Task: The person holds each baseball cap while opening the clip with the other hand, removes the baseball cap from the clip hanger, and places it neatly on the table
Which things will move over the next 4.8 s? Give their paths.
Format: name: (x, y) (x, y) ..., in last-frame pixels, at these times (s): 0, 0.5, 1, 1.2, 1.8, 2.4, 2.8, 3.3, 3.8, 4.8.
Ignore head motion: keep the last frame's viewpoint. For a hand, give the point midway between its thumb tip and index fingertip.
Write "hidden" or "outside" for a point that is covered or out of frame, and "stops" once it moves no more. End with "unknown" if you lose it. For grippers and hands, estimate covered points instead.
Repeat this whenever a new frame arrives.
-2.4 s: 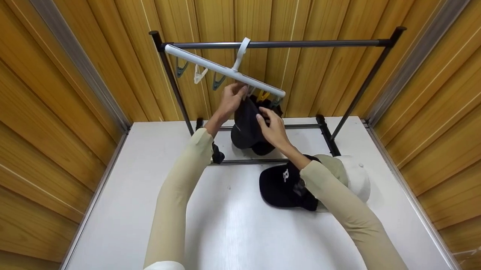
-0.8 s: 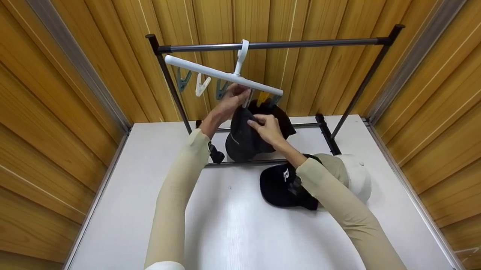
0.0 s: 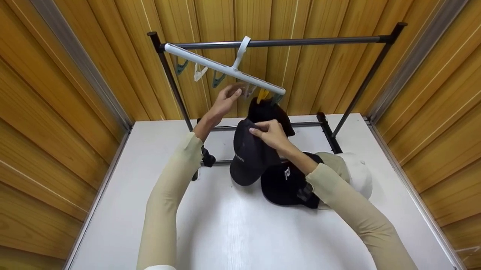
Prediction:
dark gray baseball cap with lettering: (250, 152) (259, 163) (272, 172) (272, 173) (267, 179) (268, 182) (273, 186) stops
left hand: (246, 90) (233, 104) (201, 136) (190, 147) (189, 147) (190, 149) (188, 151) (189, 153) (189, 154) (220, 141)
right hand: (254, 131) (260, 141) (276, 149) (277, 152) (283, 162) (292, 170) (299, 172) (304, 170) (311, 171) (300, 153)

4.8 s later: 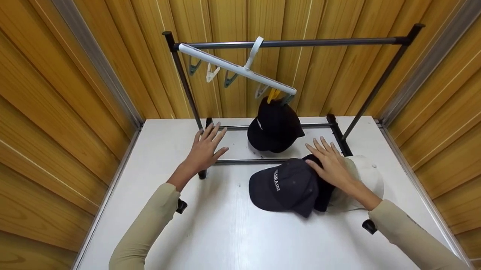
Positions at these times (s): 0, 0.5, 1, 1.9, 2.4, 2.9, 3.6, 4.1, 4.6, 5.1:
navy baseball cap with white logo: (272, 127) (272, 127) (272, 127) (271, 127) (269, 127) (266, 129) (263, 136) (261, 141) (262, 148) (263, 162)
left hand: (230, 141) (253, 124) (261, 117) (275, 92) (279, 90) (279, 93) (277, 93) (254, 102) (230, 125) (202, 151)
right hand: (310, 155) (309, 147) (303, 142) (288, 119) (284, 115) (276, 115) (272, 120) (269, 123) (269, 126) (269, 138)

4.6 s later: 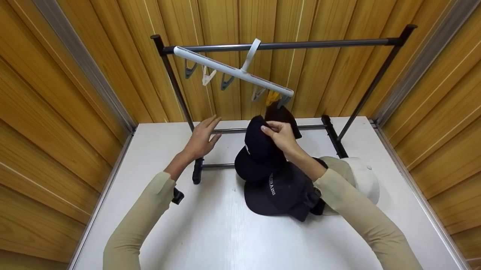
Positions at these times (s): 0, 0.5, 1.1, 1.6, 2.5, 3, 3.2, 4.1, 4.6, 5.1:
navy baseball cap with white logo: (258, 151) (260, 166) (258, 185) (256, 192) stops
brown baseball cap: (284, 118) (284, 118) (284, 118) (284, 118) (284, 118) (284, 118) (284, 118) (275, 123) (271, 124) (271, 127)
left hand: (225, 129) (197, 156) (195, 160) (199, 162) (210, 158) (242, 145) (255, 136) (288, 97) (290, 100) (291, 100)
right hand: (265, 129) (265, 141) (262, 167) (277, 182) (288, 182) (297, 165) (300, 154) (294, 121) (288, 116) (285, 120)

